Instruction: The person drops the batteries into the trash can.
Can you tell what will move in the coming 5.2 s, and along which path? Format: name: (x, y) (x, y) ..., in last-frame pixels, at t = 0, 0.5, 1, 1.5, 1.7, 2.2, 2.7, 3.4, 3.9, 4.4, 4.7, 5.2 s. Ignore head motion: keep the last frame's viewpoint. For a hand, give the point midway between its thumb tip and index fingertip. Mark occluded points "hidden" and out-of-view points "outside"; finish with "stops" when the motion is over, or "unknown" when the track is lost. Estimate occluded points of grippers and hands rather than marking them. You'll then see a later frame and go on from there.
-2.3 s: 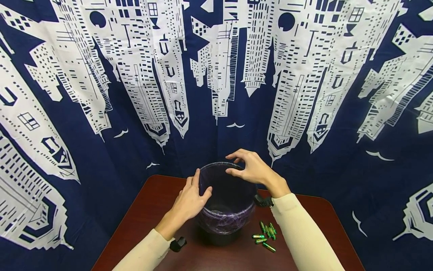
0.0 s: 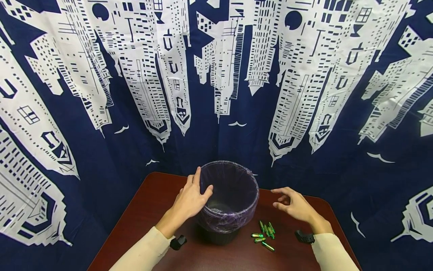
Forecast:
green AA battery: (272, 227) (272, 227) (272, 227) (272, 227) (271, 226) (272, 226) (275, 226) (278, 218) (279, 213) (276, 206) (275, 198) (266, 183)
right hand: (277, 198) (277, 216) (277, 225) (274, 227) (275, 228) (276, 228) (279, 227) (281, 220) (281, 214) (279, 207) (278, 200) (268, 184)

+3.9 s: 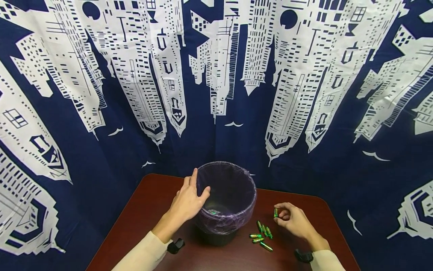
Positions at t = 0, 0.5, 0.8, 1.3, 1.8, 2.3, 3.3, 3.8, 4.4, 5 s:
green AA battery: (276, 213) (273, 206) (272, 198) (263, 184) (251, 171) (239, 165) (226, 162) (217, 212) stops
right hand: (279, 214) (277, 207) (275, 200) (266, 185) (253, 172) (242, 166) (230, 165) (233, 169) (239, 172) (248, 176)

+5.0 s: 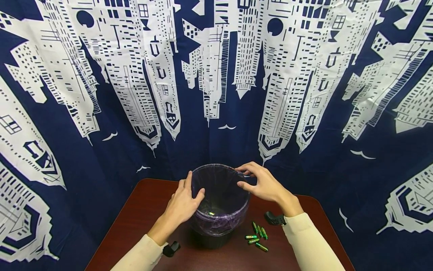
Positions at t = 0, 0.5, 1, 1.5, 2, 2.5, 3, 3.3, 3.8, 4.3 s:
right hand: (242, 177) (251, 184) (259, 194) (263, 207) (265, 221) (268, 229) (267, 231) stops

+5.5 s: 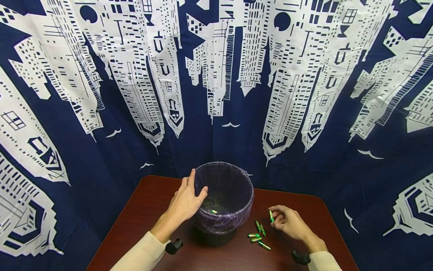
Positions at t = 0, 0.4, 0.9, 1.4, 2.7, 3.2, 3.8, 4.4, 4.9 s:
green AA battery: (271, 216) (268, 208) (266, 196) (265, 184) (232, 162) (221, 161) (211, 212) stops
right hand: (276, 218) (272, 209) (270, 198) (269, 185) (236, 164) (224, 163) (222, 164) (224, 164) (232, 167)

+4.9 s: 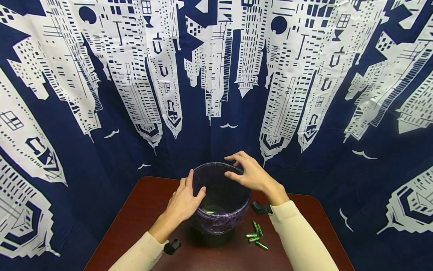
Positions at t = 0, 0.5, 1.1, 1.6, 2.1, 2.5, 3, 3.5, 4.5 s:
right hand: (230, 167) (241, 172) (251, 180) (260, 191) (264, 209) (267, 220) (265, 228) stops

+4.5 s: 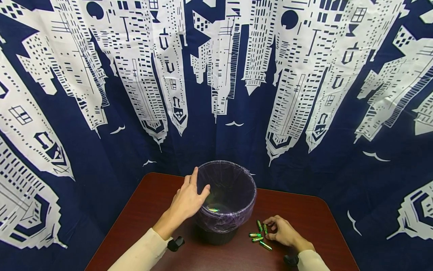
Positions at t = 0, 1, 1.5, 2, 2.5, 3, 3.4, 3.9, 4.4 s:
green AA battery: (265, 229) (269, 221) (269, 211) (270, 197) (265, 182) (250, 170) (237, 165) (225, 165) (214, 209)
right hand: (269, 231) (273, 222) (273, 211) (274, 198) (269, 183) (254, 172) (241, 167) (229, 167) (227, 167)

